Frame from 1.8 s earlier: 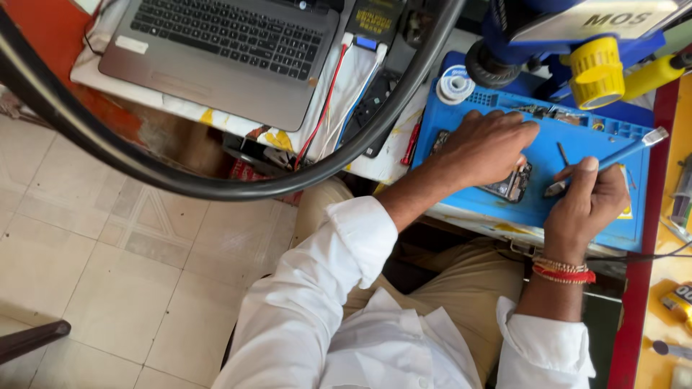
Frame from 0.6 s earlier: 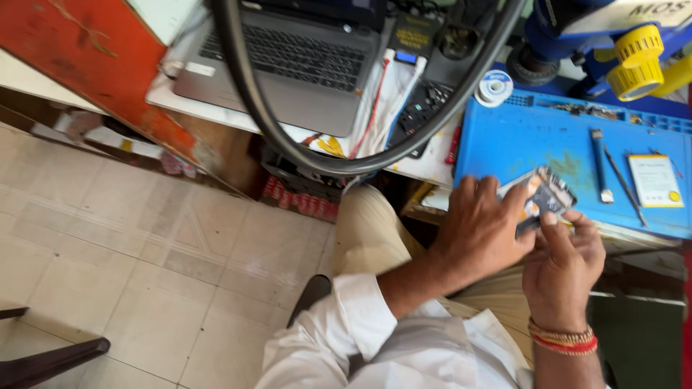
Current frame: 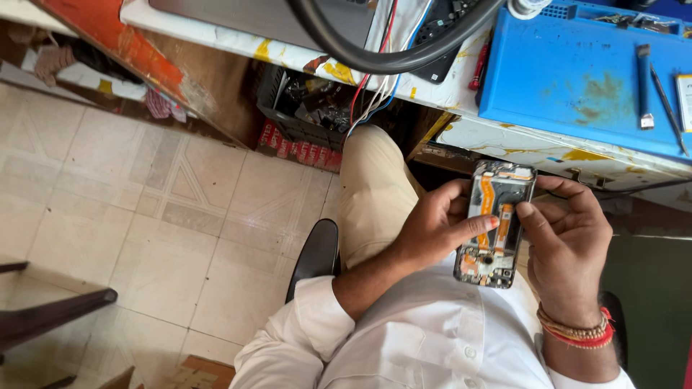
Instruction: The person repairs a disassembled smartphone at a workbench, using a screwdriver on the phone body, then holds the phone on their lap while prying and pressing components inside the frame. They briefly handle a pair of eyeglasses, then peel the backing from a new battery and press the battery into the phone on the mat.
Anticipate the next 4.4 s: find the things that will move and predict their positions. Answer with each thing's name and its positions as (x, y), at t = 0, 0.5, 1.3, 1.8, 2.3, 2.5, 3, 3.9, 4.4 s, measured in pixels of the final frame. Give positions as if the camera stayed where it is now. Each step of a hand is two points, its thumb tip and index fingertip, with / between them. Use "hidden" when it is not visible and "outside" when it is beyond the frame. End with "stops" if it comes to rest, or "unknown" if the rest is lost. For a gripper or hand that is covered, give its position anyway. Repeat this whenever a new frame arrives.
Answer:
disassembled smartphone body: (494, 224) (531, 260) (522, 275) (530, 276) (534, 281) (534, 283) (533, 285) (531, 289) (536, 283)
left hand: (493, 217)/(493, 191) (522, 263)/(525, 234) (514, 268)/(519, 245) (519, 269)/(527, 247) (525, 258)/(529, 256) (524, 252)/(531, 253) (520, 248)/(527, 254) (523, 259)/(527, 259) (525, 259)/(530, 254)
right hand: (525, 206)/(541, 182) (560, 247)/(605, 220) (540, 245)/(547, 241) (554, 253)/(560, 245) (552, 262)/(559, 252) (550, 267)/(557, 254) (555, 264)/(566, 257) (562, 258)/(582, 258) (558, 277)/(564, 274)

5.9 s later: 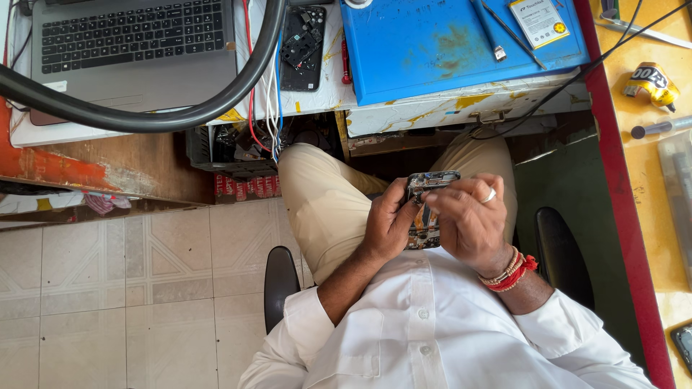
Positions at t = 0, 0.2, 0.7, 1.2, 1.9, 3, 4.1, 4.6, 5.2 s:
disassembled smartphone body: (428, 212) (426, 214) (424, 215) (424, 216) (424, 209) (419, 212) (409, 202) (395, 91) outside
left hand: (419, 199)/(425, 189) (419, 200)/(426, 188) (416, 198)/(424, 186) (416, 199)/(423, 189) (416, 204)/(422, 190) (411, 199)/(417, 186) (401, 171)/(406, 146) (413, 43)/(411, 38) outside
right hand: (432, 198)/(428, 198) (429, 196)/(426, 186) (416, 207)/(416, 192) (426, 209)/(417, 199) (423, 209)/(415, 207) (425, 211)/(416, 201) (418, 150)/(416, 142) (429, 38)/(431, 24) outside

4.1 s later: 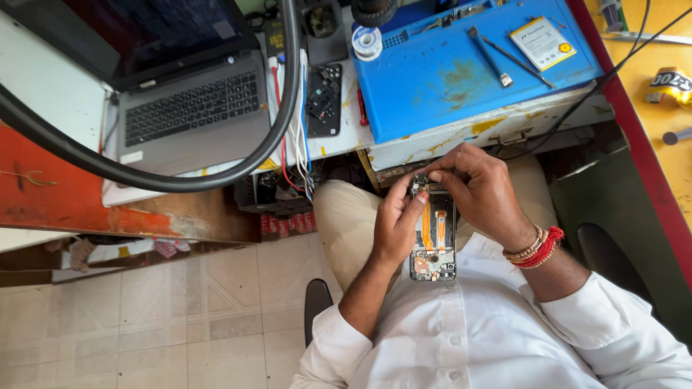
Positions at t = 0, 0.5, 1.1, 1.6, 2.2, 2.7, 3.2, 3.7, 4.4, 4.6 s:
disassembled smartphone body: (434, 227) (409, 125) (421, 42) (422, 40) (428, 34) (435, 36) (431, 38) (418, 45) (423, 29) (426, 25)
blue-handled metal pry tool: (490, 57) (490, 57) (490, 57) (490, 57) (490, 57) (490, 57) (490, 57) (490, 57) (511, 24) (505, 33)
left hand: (424, 197)/(426, 173) (420, 81)/(419, 77) (437, 15)/outside (436, 21)/(438, 1) (439, 12)/(442, 1) (443, 14)/(448, 5) (440, 14)/(444, 6) (431, 14)/(433, 9) (432, 0)/outside outside
right hand: (435, 176)/(433, 169) (435, 74)/(435, 62) (457, 3)/outside (455, 8)/outside (479, 47)/(495, 24) (469, 143)/(471, 127) (462, 143)/(484, 152) (574, 12)/(580, 13) outside outside

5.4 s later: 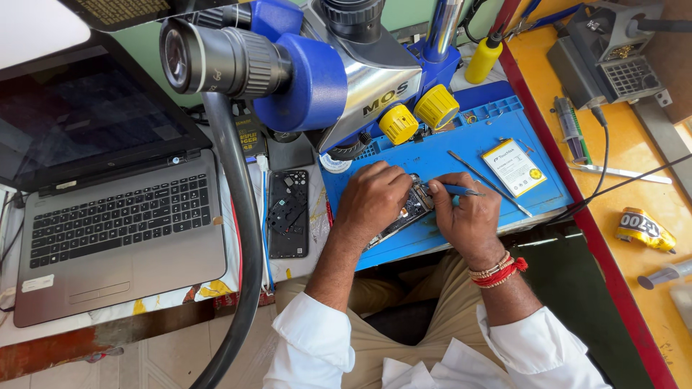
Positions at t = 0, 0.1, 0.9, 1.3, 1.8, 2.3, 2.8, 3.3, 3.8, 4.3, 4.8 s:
right hand: (431, 182)/(438, 181) (429, 181)/(436, 181) (436, 177)/(443, 178) (432, 177)/(438, 178) (433, 177)/(440, 179) (432, 177)/(439, 180) (431, 179)/(437, 180) (436, 181)/(442, 183) (446, 177)/(451, 179) (430, 184)/(438, 183) (430, 183)/(438, 182)

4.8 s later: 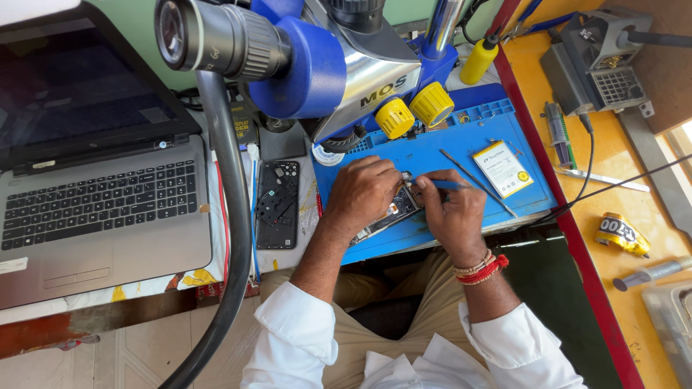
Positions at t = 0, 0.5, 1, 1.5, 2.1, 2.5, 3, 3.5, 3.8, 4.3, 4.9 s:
disassembled smartphone body: (386, 211) (388, 211) (387, 211) (390, 210) (402, 196) (401, 195) (399, 200) (401, 212) (402, 220) (397, 218) (424, 319)
blue-handled metal pry tool: (447, 184) (451, 185) (448, 184) (500, 190) (471, 214) (466, 212) (443, 195) (456, 172) (462, 178) stops
left hand: (399, 180)/(394, 182) (400, 184)/(397, 183) (399, 182)/(397, 183) (399, 180)/(398, 181) (409, 169)/(412, 162) (407, 167)/(410, 163) (408, 171)/(410, 167) (414, 183)/(420, 165) (416, 189)/(424, 167) (411, 244)/(394, 186) (441, 348)/(412, 289)
right hand: (417, 179)/(424, 179) (427, 176)/(431, 177) (424, 176)/(430, 177) (492, 171)/(474, 179) (475, 184)/(483, 190) (470, 183)/(480, 190) (453, 185)/(463, 179) (472, 189)/(482, 162) (443, 202)/(446, 187) (439, 203)/(444, 189) (442, 309)/(443, 275)

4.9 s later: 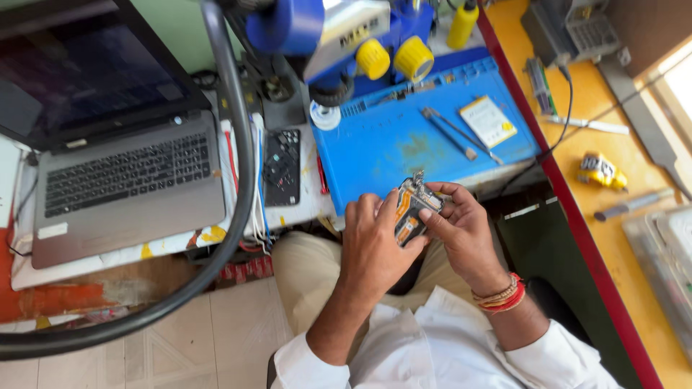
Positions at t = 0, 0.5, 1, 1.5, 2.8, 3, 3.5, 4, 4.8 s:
disassembled smartphone body: (409, 219) (412, 369) (405, 366) (405, 382) (402, 370) (402, 375) (404, 373) (402, 380) outside
left hand: (423, 239)/(396, 189) (407, 341)/(406, 323) (402, 340)/(399, 321) (402, 350)/(398, 332) (398, 340)/(397, 322) (400, 342)/(398, 323) (398, 345)/(397, 330) (384, 334)/(388, 332) (389, 368)/(386, 358)
right hand: (425, 211)/(426, 187) (422, 337)/(418, 309) (404, 316)/(406, 311) (407, 347)/(410, 340) (405, 331)/(393, 320) (403, 335)/(397, 326) (401, 329)/(395, 318) (396, 339)/(394, 327) (410, 371)/(407, 352)

